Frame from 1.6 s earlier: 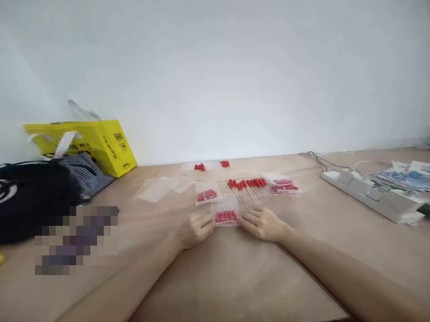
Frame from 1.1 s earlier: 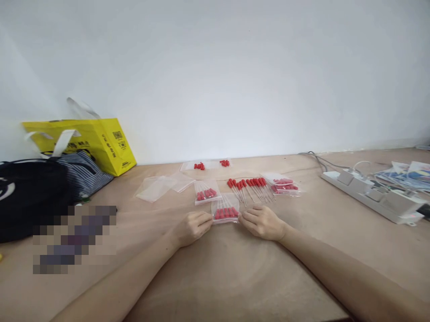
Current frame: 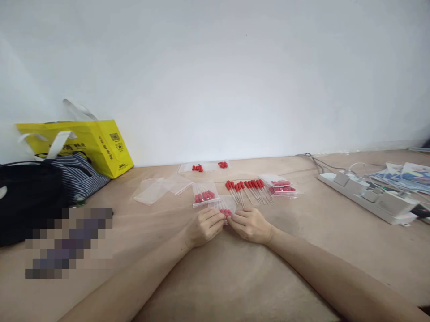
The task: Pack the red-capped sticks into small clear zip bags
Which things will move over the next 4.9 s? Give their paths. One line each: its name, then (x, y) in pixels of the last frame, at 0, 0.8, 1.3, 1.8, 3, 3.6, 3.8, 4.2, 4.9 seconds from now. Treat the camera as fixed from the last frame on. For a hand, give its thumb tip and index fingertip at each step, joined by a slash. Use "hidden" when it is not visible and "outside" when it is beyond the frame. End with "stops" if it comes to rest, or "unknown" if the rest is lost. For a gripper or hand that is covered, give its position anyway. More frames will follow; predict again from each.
clear zip bag of red-capped sticks: (226, 211) (229, 219) (207, 228) (214, 190) stops
small clear zip bag: (177, 184) (177, 184) (177, 184) (177, 184) (203, 219) (217, 225) (219, 226) (222, 227) (224, 225)
left hand: (225, 222)/(228, 224) (227, 221)/(217, 208) (199, 237)/(201, 229) (216, 187)/(214, 187) (223, 235)/(217, 246) (234, 247)/(227, 216) (234, 245)/(225, 214) (228, 244)/(225, 208) (224, 239)/(224, 214)
right hand: (230, 224)/(232, 225) (238, 235)/(240, 237) (245, 218)/(248, 227) (245, 214)/(251, 225) (242, 218)/(248, 225) (238, 235)/(231, 228) (239, 248)/(231, 232) (243, 268)/(227, 246) (243, 192)/(243, 192)

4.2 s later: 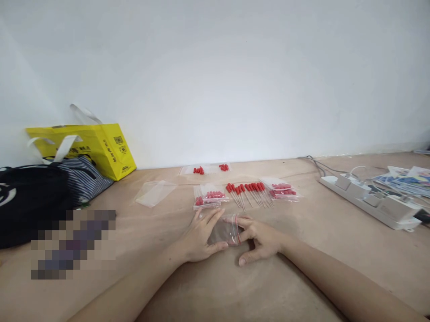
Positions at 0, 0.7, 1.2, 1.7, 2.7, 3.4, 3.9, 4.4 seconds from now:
red-capped stick: hidden hidden (241, 194) (236, 203) (221, 227) stops
red-capped stick: hidden hidden hidden hidden (246, 195) (242, 194) (255, 198) (248, 208)
left hand: (229, 248)/(226, 211) (225, 242)/(225, 217) (225, 243)/(225, 218) (225, 242)/(225, 217) (224, 242)/(224, 215) (211, 249)/(215, 221) (214, 247)/(219, 221) (216, 245)/(219, 220)
right hand: (243, 272)/(228, 249) (244, 195)/(245, 195) (235, 189)/(237, 190) unknown

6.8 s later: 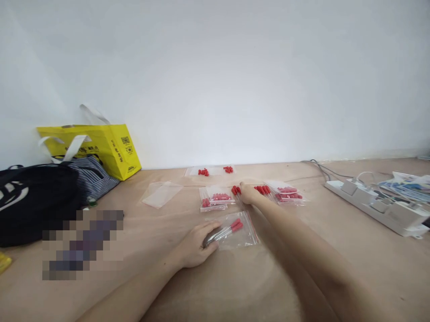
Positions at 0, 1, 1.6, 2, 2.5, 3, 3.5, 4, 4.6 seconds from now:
red-capped stick: (243, 194) (248, 219) (235, 224) (230, 226) stops
red-capped stick: (240, 198) (240, 198) (240, 198) (240, 198) (240, 198) (240, 195) (272, 208) (268, 216) (244, 221)
left hand: (216, 244)/(223, 225) (225, 244)/(228, 223) stops
right hand: (242, 196)/(241, 191) (252, 213)/(253, 212) (247, 225)/(250, 224) (244, 225)/(246, 225) (242, 193)/(243, 195) (235, 192)/(237, 192) (271, 200)/(277, 201) (264, 210)/(274, 200) (255, 218)/(255, 215)

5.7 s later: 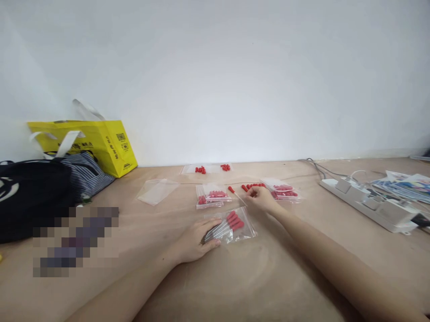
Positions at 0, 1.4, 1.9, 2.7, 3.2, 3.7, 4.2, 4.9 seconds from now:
red-capped stick: (237, 196) (249, 219) (238, 226) hidden hidden hidden hidden hidden
left hand: (219, 242)/(223, 222) (219, 241)/(223, 222) (218, 241)/(223, 221) (219, 240)/(223, 220) (217, 239)/(220, 216) (223, 235)/(232, 226) (232, 247)/(233, 239) (225, 238)/(234, 238)
right hand: (246, 198)/(247, 200) (252, 216)/(255, 214) (247, 223)/(248, 229) (241, 238)/(241, 235) (236, 233)/(239, 230) (259, 228)/(248, 218) (255, 230)/(245, 227) (252, 236)/(256, 241)

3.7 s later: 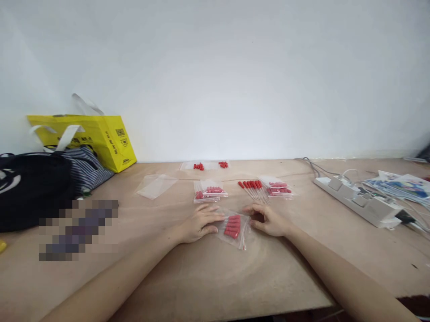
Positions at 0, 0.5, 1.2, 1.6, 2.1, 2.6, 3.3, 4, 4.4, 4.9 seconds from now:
small clear zip bag: (230, 225) (225, 215) (228, 219) (230, 211) (229, 209) (231, 208) (232, 204) (231, 205) (230, 205) (233, 206)
left hand: (218, 228)/(227, 220) (226, 239)/(227, 232) (219, 230)/(228, 230) (218, 223)/(224, 223) (222, 220)/(222, 222) (232, 220)/(229, 224) (220, 224)/(221, 217) (224, 216)/(220, 220) (223, 215)/(219, 221) (226, 219)/(223, 222)
right hand: (253, 222)/(242, 213) (248, 224)/(239, 220) (245, 228)/(249, 234) (244, 222)/(241, 221) (243, 219)/(240, 219) (242, 220)/(240, 222) (243, 213)/(242, 216) (229, 218)/(232, 221) (235, 217)/(234, 218) (248, 217)/(246, 216)

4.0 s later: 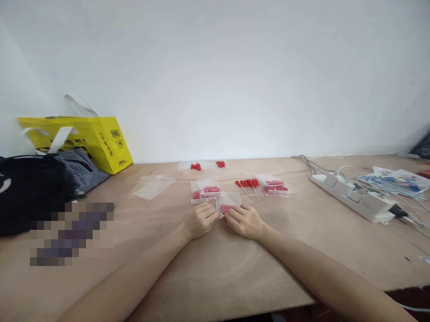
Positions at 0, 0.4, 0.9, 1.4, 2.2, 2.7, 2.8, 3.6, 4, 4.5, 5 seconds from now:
small clear zip bag: (228, 205) (226, 204) (230, 206) (234, 197) (229, 186) (226, 188) stops
small clear zip bag: (153, 187) (153, 187) (153, 187) (153, 187) (153, 187) (153, 183) (154, 184) (183, 208) (219, 227) (225, 220) (220, 218)
clear zip bag of red-capped sticks: (200, 195) (200, 195) (200, 195) (196, 188) (190, 186) (193, 196) stops
left hand: (221, 215)/(217, 220) (220, 215)/(216, 221) (223, 218)/(220, 222) (210, 200)/(215, 194) (202, 197)/(209, 191) (171, 185)/(170, 179) (163, 187)/(156, 182) (182, 202)/(183, 207) (211, 239)/(217, 222) (227, 234)/(225, 208) (228, 238)/(228, 213)
right hand: (226, 218)/(229, 221) (233, 216)/(231, 218) (245, 216)/(244, 215) (249, 205)/(248, 208) (238, 193)/(236, 194) (237, 202)/(236, 199) (242, 206)/(239, 204) (241, 208)/(239, 210) (240, 210)/(239, 213) (242, 216)/(245, 220) (238, 223)/(233, 223)

